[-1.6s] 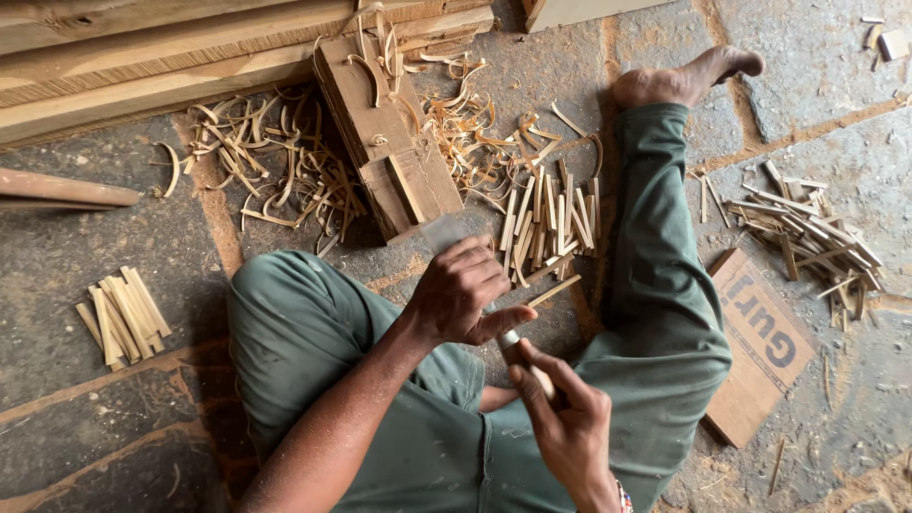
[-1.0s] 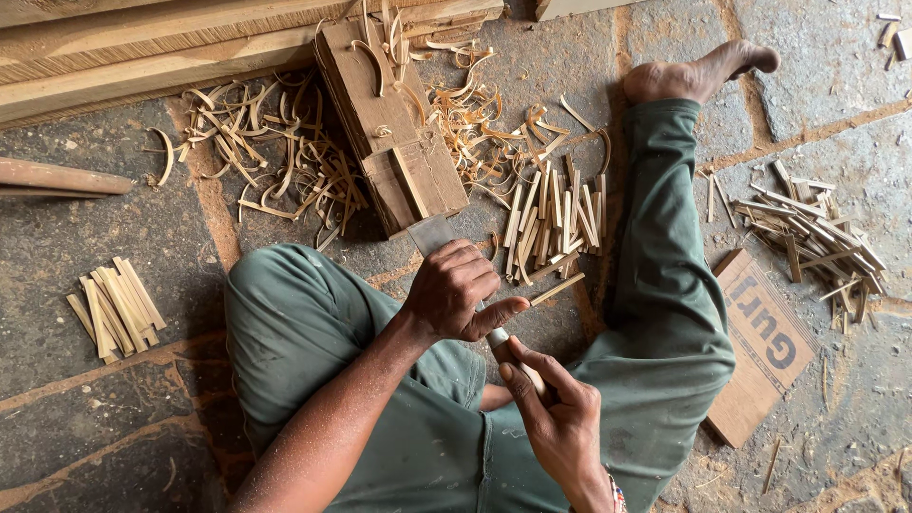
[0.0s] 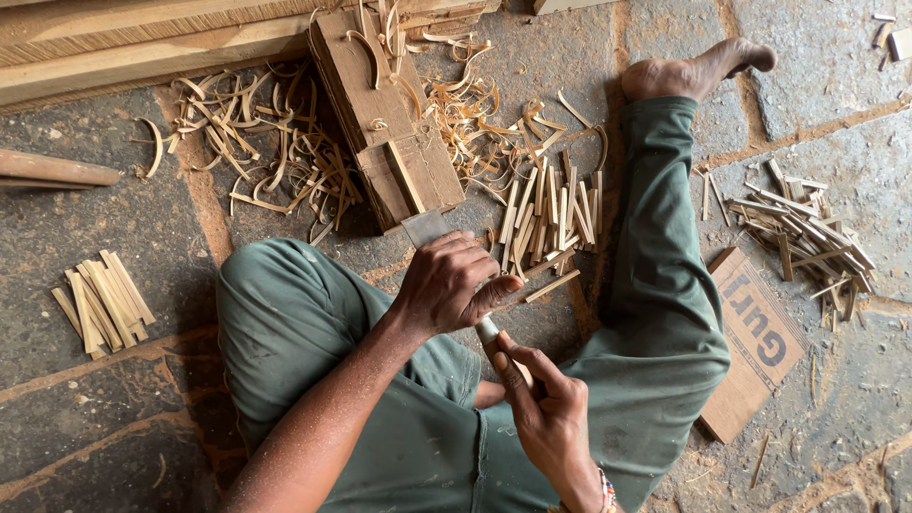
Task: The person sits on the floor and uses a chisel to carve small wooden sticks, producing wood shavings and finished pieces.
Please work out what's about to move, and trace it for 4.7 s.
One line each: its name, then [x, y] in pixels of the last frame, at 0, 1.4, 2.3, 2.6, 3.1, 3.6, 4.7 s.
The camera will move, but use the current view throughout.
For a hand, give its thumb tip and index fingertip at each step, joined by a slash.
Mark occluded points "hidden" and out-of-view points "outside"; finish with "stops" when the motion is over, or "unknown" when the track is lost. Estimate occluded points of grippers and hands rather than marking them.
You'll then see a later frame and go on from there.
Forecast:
wide chisel with wooden handle: [473, 305] [471, 301] [442, 248] [435, 233] [493, 288] [477, 302] [490, 234]
left hand: [519, 285]/[480, 285] [513, 275]/[491, 256] [474, 230]/[483, 206] [481, 245]/[490, 213] [524, 304]/[514, 254] [521, 295]/[483, 287] [405, 164]/[402, 150]
right hand: [501, 365]/[500, 340] [501, 353]/[499, 339] [467, 292]/[467, 283] [457, 292]/[460, 284] [522, 349]/[524, 324] [511, 367]/[511, 341] [510, 295]/[511, 275]

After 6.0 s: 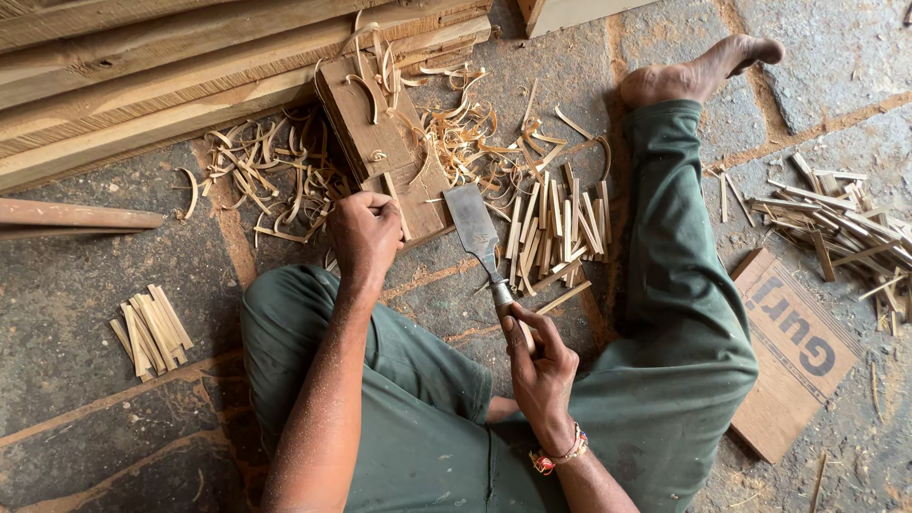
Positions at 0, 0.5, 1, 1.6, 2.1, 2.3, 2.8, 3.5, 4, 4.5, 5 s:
wide chisel with wooden handle: [490, 268] [494, 275] [473, 326] [471, 326] [470, 327] [470, 327] [464, 328] [461, 308] [441, 248] [513, 299] [484, 316]
small pale wooden stick: [396, 205] [368, 199] stops
left hand: [395, 201]/[396, 203] [411, 194]/[406, 202] [513, 320]/[475, 319] [510, 314]/[475, 319] [511, 315]/[472, 319] [514, 314]/[474, 319] [507, 300]/[491, 297] [494, 289]/[499, 263] [472, 222]/[487, 201] [536, 309]/[538, 259] [527, 310]/[492, 303]
right hand: [510, 324]/[514, 306] [521, 342]/[525, 319] [504, 389]/[509, 360] [502, 391]/[504, 365] [501, 391]/[502, 365] [501, 391]/[501, 367] [494, 389]/[494, 376] [484, 368]/[484, 360] [466, 297]/[467, 286] [538, 360]/[542, 334] [518, 384]/[518, 355]

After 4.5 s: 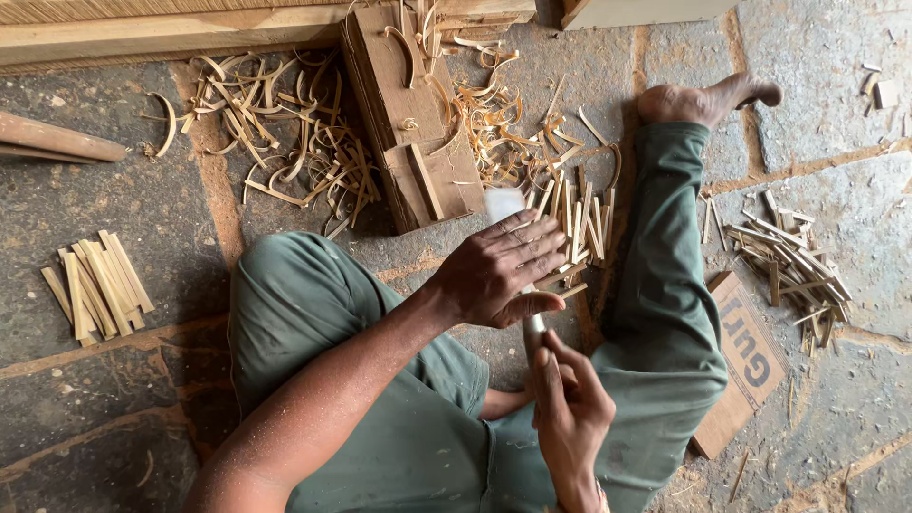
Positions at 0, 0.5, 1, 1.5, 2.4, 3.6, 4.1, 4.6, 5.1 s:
wide chisel with wooden handle: [526, 295] [495, 309] [480, 288] [459, 234] [488, 255] stops
small pale wooden stick: [426, 181] [426, 181] [426, 181] [426, 181] [415, 176] [446, 218] [503, 220] [475, 188] [423, 191]
left hand: [558, 309]/[554, 258] [544, 309]/[501, 296] [527, 269]/[520, 228] [494, 186]/[491, 143] [412, 182]/[396, 179] [456, 190]/[446, 179] [475, 212]/[475, 204] [455, 195]/[443, 178] [419, 186]/[406, 180]
right hand: [543, 357]/[547, 332] [523, 379]/[526, 351] [504, 344]/[504, 336] [480, 288]/[481, 279] [500, 314]/[504, 296] stops

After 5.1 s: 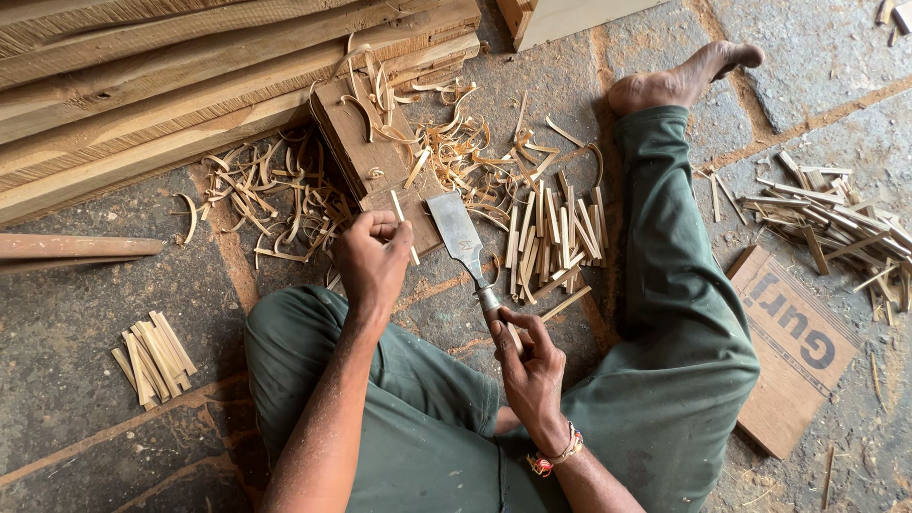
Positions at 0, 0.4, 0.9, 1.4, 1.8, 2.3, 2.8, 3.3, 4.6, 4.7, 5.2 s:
wide chisel with wooden handle: [477, 274] [478, 273] [498, 301] [485, 332] [485, 332] [483, 332] [481, 333] [468, 299] [451, 269] [451, 268] [439, 254]
left hand: [405, 224]/[395, 220] [402, 215]/[394, 216] [477, 281]/[477, 256] [529, 327]/[493, 321] [529, 327]/[486, 325] [529, 324]/[487, 323] [524, 326]/[525, 279] [513, 279]/[517, 224] [492, 228]/[498, 194] [492, 229]/[500, 190] [463, 191]/[461, 163]
right hand: [498, 329]/[502, 314] [496, 330]/[503, 313] [519, 365]/[527, 336] [510, 396]/[517, 366] [510, 397]/[515, 369] [510, 397]/[515, 369] [497, 392]/[501, 386] [481, 349]/[485, 346] [464, 315]/[469, 307] [467, 317]/[472, 310] [453, 296]/[461, 290]

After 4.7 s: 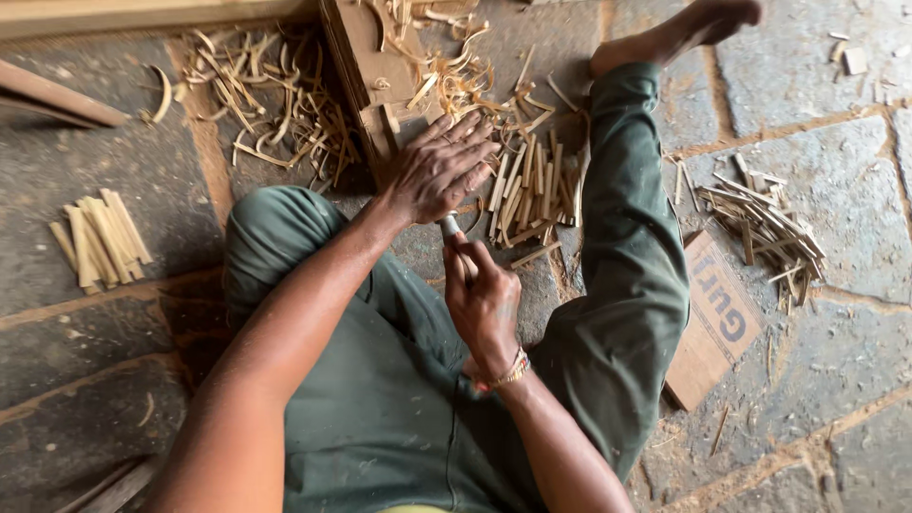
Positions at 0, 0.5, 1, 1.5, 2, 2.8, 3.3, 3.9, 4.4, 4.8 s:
wide chisel with wooden handle: [439, 202] [432, 184] [455, 196] [448, 250] [429, 200] [492, 197] [458, 203] [463, 203] [470, 205] [463, 265]
small pale wooden stick: [393, 131] [393, 131] [393, 131] [393, 131] [402, 130] [414, 128] [384, 169] [385, 140] [391, 139] [402, 138]
left hand: [486, 169]/[496, 138] [467, 124]/[467, 99] [380, 148]/[372, 138] [494, 243]/[493, 227] [482, 176]/[478, 144] [400, 141]/[390, 144] [379, 190]/[373, 195] [383, 156]/[379, 161] [399, 150]/[393, 160] [509, 264]/[485, 258]
right hand: [449, 250]/[454, 245] [441, 225]/[449, 223] [471, 252]/[477, 238] [461, 306]/[465, 288] [443, 245]/[448, 240] [497, 252]/[502, 239] [467, 256]/[472, 244] [470, 254]/[476, 243] [478, 258]/[487, 243] [478, 323]/[487, 296]

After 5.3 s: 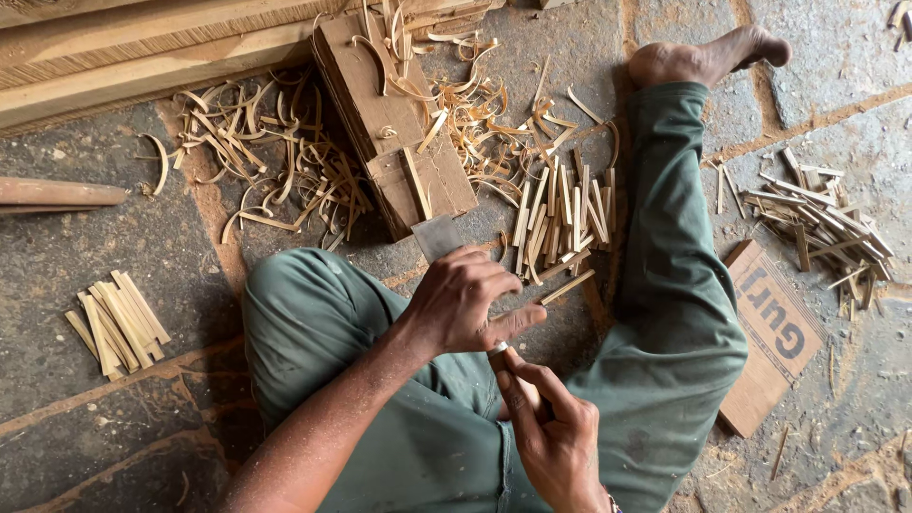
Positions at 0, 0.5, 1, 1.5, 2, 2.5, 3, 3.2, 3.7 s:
wide chisel with wooden handle: [484, 319] [471, 306] [455, 241] [488, 233] [485, 232] [497, 242] [483, 322] [481, 317] [477, 315]
left hand: [538, 319]/[506, 302] [491, 293]/[507, 252] [496, 222]/[498, 171] [419, 180]/[399, 179] [403, 178]/[398, 182] [406, 167]/[398, 172] [530, 316]/[497, 306] [529, 306]/[494, 305] [528, 296]/[508, 272]
right hand: [506, 383]/[509, 361] [493, 362]/[493, 359] [475, 290]/[478, 283] [502, 290]/[507, 273] [498, 289]/[502, 274] [514, 305]/[520, 282] [507, 388]/[512, 363] [507, 384]/[510, 358] [502, 378]/[499, 364]

